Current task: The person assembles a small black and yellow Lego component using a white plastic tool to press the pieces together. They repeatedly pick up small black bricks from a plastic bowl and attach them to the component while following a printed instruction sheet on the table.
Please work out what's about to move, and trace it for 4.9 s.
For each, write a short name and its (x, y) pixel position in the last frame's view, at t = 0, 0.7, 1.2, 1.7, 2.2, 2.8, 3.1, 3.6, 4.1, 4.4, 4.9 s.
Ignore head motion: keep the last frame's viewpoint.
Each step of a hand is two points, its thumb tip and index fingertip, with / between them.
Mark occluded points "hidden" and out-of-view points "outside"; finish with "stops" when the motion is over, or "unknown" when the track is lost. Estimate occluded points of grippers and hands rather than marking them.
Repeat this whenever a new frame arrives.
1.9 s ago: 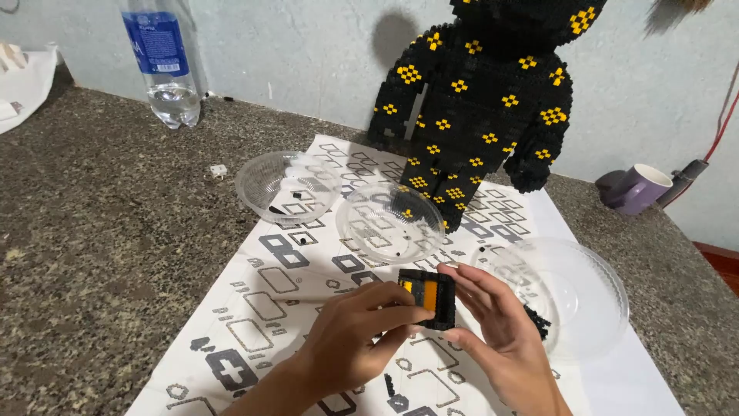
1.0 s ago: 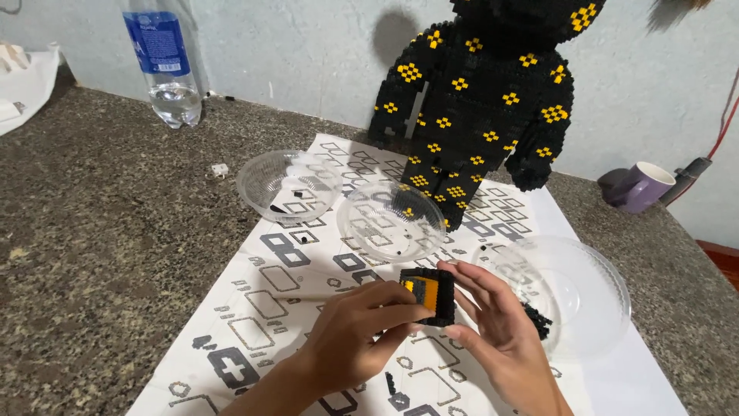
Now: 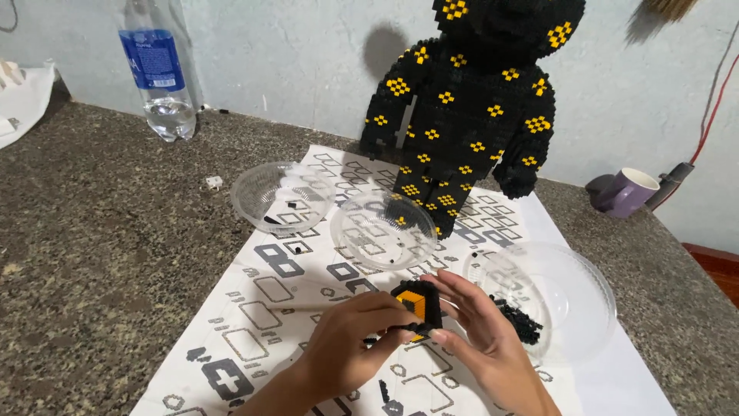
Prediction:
small black and yellow Lego component: (417, 307) (416, 304) (415, 304) (415, 303) (416, 303) (418, 303) (418, 303) (418, 302) (410, 294) (415, 298) (416, 299)
left hand: (409, 328)/(416, 320) (406, 326)/(419, 320) (407, 327)/(419, 319) (406, 327)/(420, 318) (403, 328)/(420, 318) (403, 328)/(420, 318) (401, 326)/(420, 317) (397, 324)/(422, 318) (402, 314)/(409, 302) (398, 318)/(414, 314) (399, 318)/(421, 314)

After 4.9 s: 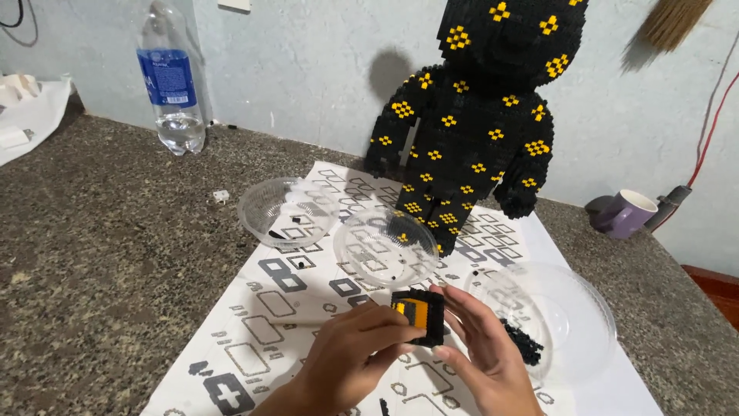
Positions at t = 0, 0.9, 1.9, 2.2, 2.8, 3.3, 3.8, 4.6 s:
small black and yellow Lego component: (418, 318) (423, 319) (421, 326) (420, 343) (417, 345) stops
thin wooden stick: (320, 325) (323, 326) (330, 323) (340, 326) (325, 325) (326, 325) (328, 325) hidden
left hand: (401, 336)/(423, 333) (405, 341)/(422, 332) (411, 349)/(417, 339) (412, 365)/(414, 357) (401, 321)/(420, 309) (401, 321)/(413, 323) (400, 323)/(415, 315) (350, 317)/(357, 317)
right hand: (438, 347)/(447, 288) (440, 352)/(452, 290) (437, 349)/(439, 292) (429, 357)/(429, 303) (429, 355)/(433, 296) (426, 359)/(429, 298) (425, 360)/(427, 302) (428, 364)/(419, 362)

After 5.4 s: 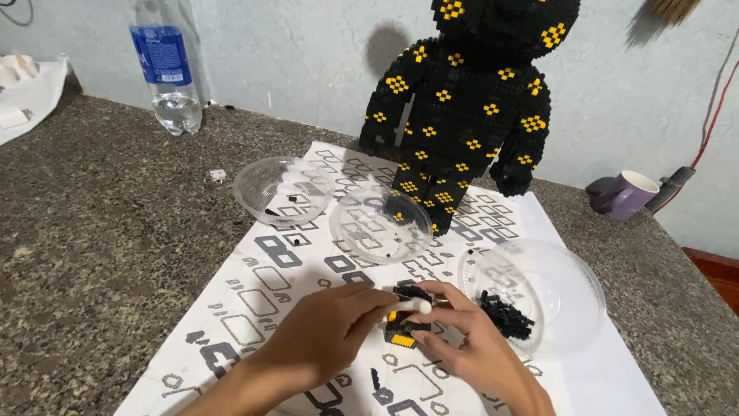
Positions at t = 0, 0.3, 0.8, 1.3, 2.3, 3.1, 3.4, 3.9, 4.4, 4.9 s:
small black and yellow Lego component: (408, 319) (409, 318) (405, 304) (404, 301) (399, 297) (398, 295) (399, 295) (399, 295) (398, 296) (403, 302)
small white plastic hammer: (409, 306) (395, 305) (407, 329) (389, 322) (387, 330) (387, 334) (387, 336) (383, 340) (378, 340) (389, 327)
left hand: (382, 309)/(397, 302) (392, 336)/(382, 322) (394, 334)/(389, 319) (392, 325)/(392, 316) (384, 329)/(391, 319) (390, 326)/(393, 317) (394, 326)/(393, 314) (395, 322)/(394, 311) (395, 325)/(395, 311) (394, 329)/(396, 316)
right hand: (416, 332)/(402, 329) (421, 329)/(401, 331) (424, 337)/(405, 338) (430, 330)/(411, 322) (422, 329)/(406, 314) (421, 326)/(406, 317) (423, 325)/(405, 315) (423, 324)/(402, 311) (423, 326)/(401, 312) (418, 330)/(399, 318)

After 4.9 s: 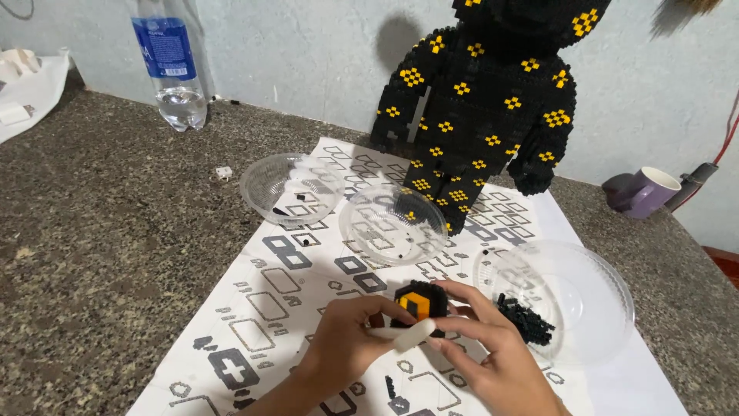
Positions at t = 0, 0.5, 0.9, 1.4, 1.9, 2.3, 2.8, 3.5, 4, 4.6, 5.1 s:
small black and yellow Lego component: (420, 309) (421, 332) stops
small white plastic hammer: (405, 335) (408, 299) (405, 296) (430, 286) (430, 297) (425, 332) (423, 329) (422, 330) (424, 326) (427, 315) (428, 323)
left hand: (411, 337)/(413, 323) (406, 307)/(406, 306) (393, 301)/(399, 297) (417, 289)/(423, 285) (414, 299)/(423, 294) (413, 333)/(418, 326) (411, 330)/(417, 321) (409, 331)/(417, 328) (413, 327)/(416, 329) (408, 321)/(419, 307) (404, 329)/(419, 317)
right hand: (437, 339)/(416, 326) (424, 352)/(415, 338) (421, 352)/(432, 286) (417, 350)/(442, 278) (415, 350)/(437, 271) (414, 353)/(429, 281) (413, 353)/(427, 277) (415, 353)/(429, 280) (414, 353)/(428, 280) (417, 355)/(430, 281) (416, 350)/(425, 303)

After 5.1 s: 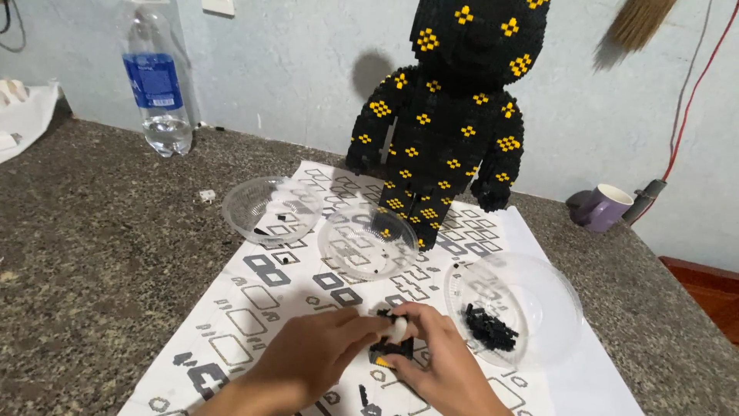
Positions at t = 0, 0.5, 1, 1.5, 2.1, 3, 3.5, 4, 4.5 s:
small white plastic hammer: (394, 330) (395, 330) (394, 337) (395, 340) (373, 296) (381, 332) (380, 337) (378, 338) (384, 336)
left hand: (372, 337)/(386, 325) (369, 340)/(391, 323) (369, 345)/(397, 332) (364, 345)/(392, 339) (377, 312)/(375, 308) (381, 356)/(377, 330) (379, 353)/(376, 339) (380, 353)/(376, 350) (382, 348)/(379, 355)
right hand: (386, 358)/(394, 314) (387, 358)/(391, 310) (383, 356)/(395, 297) (388, 358)/(391, 298) (376, 355)/(396, 290) (378, 359)/(392, 288) (382, 368)/(399, 297) stops

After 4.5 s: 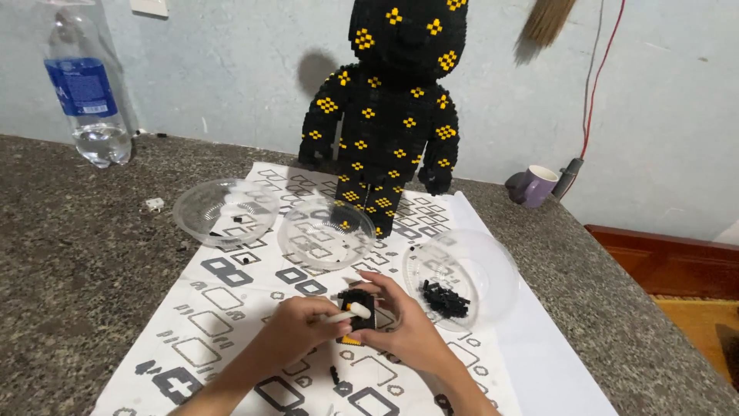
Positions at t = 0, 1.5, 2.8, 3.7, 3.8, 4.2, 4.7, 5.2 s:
small white plastic hammer: (349, 313) (218, 217) (352, 303) (354, 293) (356, 296) (325, 274) (364, 307) (365, 307)
left hand: (348, 324)/(346, 332) (233, 238)/(249, 237) (341, 306)/(339, 319) (350, 300)/(349, 291) (350, 302)/(348, 292) (335, 277)/(339, 275) (354, 314)/(355, 316) (361, 306)/(368, 307)
right hand: (354, 336)/(358, 276) (351, 327)/(351, 292) (352, 332)/(351, 285) (357, 346)/(362, 298) (359, 341)/(363, 292) (367, 329)/(368, 291) (356, 333)/(361, 283) (359, 333)/(359, 284)

